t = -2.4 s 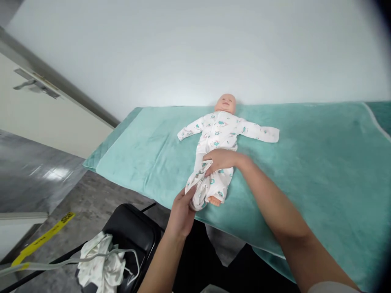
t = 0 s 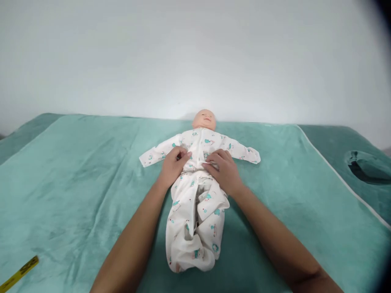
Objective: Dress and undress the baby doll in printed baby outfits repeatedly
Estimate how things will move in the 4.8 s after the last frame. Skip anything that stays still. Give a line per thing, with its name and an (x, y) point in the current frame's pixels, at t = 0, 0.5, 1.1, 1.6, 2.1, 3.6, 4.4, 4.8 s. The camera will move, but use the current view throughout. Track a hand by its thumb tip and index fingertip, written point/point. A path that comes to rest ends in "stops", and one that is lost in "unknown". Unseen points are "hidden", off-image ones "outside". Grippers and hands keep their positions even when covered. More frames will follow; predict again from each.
white printed baby pants: (196, 218) (196, 218) (196, 218) (196, 218) (196, 218) (199, 205) (197, 203) (200, 206)
right hand: (208, 162)/(208, 161) (262, 168)/(260, 168) (232, 179)/(226, 176) (222, 185)/(219, 183) (223, 191)/(220, 189) (219, 153)/(221, 154) (220, 148)/(224, 157) (224, 161)/(225, 162)

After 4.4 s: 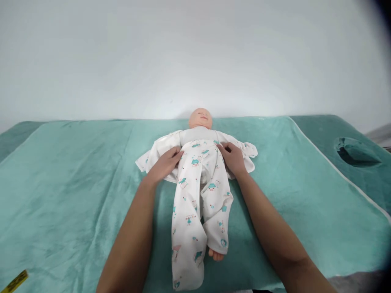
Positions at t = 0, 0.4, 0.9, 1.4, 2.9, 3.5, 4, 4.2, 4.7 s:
white printed baby pants: (200, 201) (203, 205) (203, 199) (202, 200) (200, 195) (201, 195) (201, 193) stops
left hand: (186, 152)/(180, 160) (184, 171)/(185, 163) (188, 161)/(181, 158) (188, 155)/(180, 154) (184, 154)/(182, 151) (181, 147)/(179, 146) (180, 142)/(181, 143) (177, 142)/(178, 142) (175, 154)/(178, 149)
right hand: (218, 145)/(222, 153) (224, 157)/(224, 158) (222, 153)/(229, 156) (223, 148)/(226, 149) (219, 153)/(220, 151) (219, 147)/(218, 144) (216, 140)/(216, 141) (216, 135)/(217, 137) (223, 185)/(224, 184)

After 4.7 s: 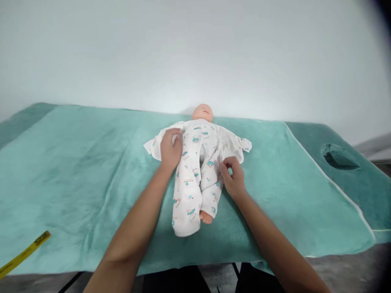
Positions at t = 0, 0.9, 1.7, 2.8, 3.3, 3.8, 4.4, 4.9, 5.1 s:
white printed baby pants: (199, 174) (208, 187) (208, 189) (208, 179) (209, 178) (211, 184) (215, 186) (215, 187) (211, 207)
left hand: (179, 140)/(182, 136) (218, 237)/(221, 237) (191, 254)/(199, 250) (195, 161)/(197, 157) (195, 166)/(196, 164) (194, 175)/(199, 176) (201, 174)/(207, 172) (197, 182)/(201, 177) (188, 170)/(190, 173)
right hand: (219, 167)/(220, 167) (234, 244)/(240, 250) (231, 202)/(235, 208) (221, 161)/(217, 160) (230, 160)/(227, 167) (229, 161)/(230, 169) (222, 171)/(219, 167) unknown

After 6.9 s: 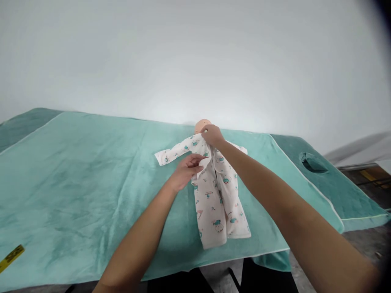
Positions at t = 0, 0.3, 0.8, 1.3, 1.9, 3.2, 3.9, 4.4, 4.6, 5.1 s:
left hand: (203, 168)/(203, 160) (206, 182)/(213, 178) (203, 173)/(205, 175) (203, 133)/(203, 132) (210, 131)/(211, 133) (210, 134)/(212, 131) (206, 137)/(209, 133) (207, 143)/(208, 140) (213, 145)/(212, 143) (208, 141)/(206, 143)
right hand: (204, 134)/(200, 132) (210, 134)/(209, 129) (213, 138)/(211, 138) (209, 136)/(212, 140) (215, 132)/(213, 135) (212, 136)/(212, 134) (213, 134)/(215, 138) (212, 140)/(217, 144) (214, 139)/(216, 142) (214, 144)/(211, 142)

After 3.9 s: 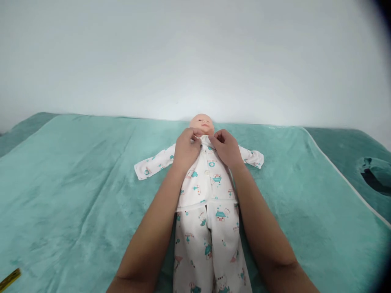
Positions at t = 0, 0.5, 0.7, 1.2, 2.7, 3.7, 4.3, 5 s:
left hand: (200, 142)/(204, 136) (198, 154)/(199, 148) (206, 156)/(205, 153) (198, 151)/(196, 153) (204, 157)/(206, 159) (205, 155)/(206, 154) (200, 157)/(199, 156) (203, 158)/(202, 155)
right hand: (209, 138)/(213, 143) (206, 148)/(213, 155) (210, 147)/(212, 151) (209, 154)/(205, 151) (209, 157)/(211, 162) (205, 160)/(209, 156) (205, 162)/(208, 158) (206, 156)/(207, 157)

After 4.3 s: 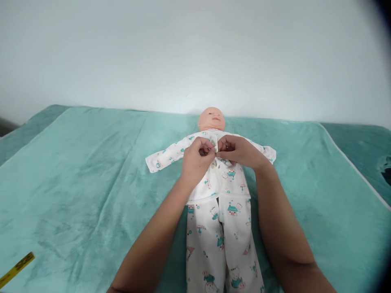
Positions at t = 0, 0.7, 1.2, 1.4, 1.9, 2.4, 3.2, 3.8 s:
left hand: (212, 151)/(211, 149) (215, 152)/(214, 149) (211, 170)/(213, 170) (211, 174)/(212, 174) (219, 169)/(214, 170) (221, 169)/(214, 175) (217, 171)/(214, 177) (214, 169)/(212, 176)
right hand: (218, 156)/(220, 152) (219, 150)/(220, 151) (216, 167)/(227, 170) (215, 169)/(226, 172) (233, 164)/(228, 163) (223, 167)/(223, 167) (222, 174)/(224, 167) (222, 172)/(223, 164)

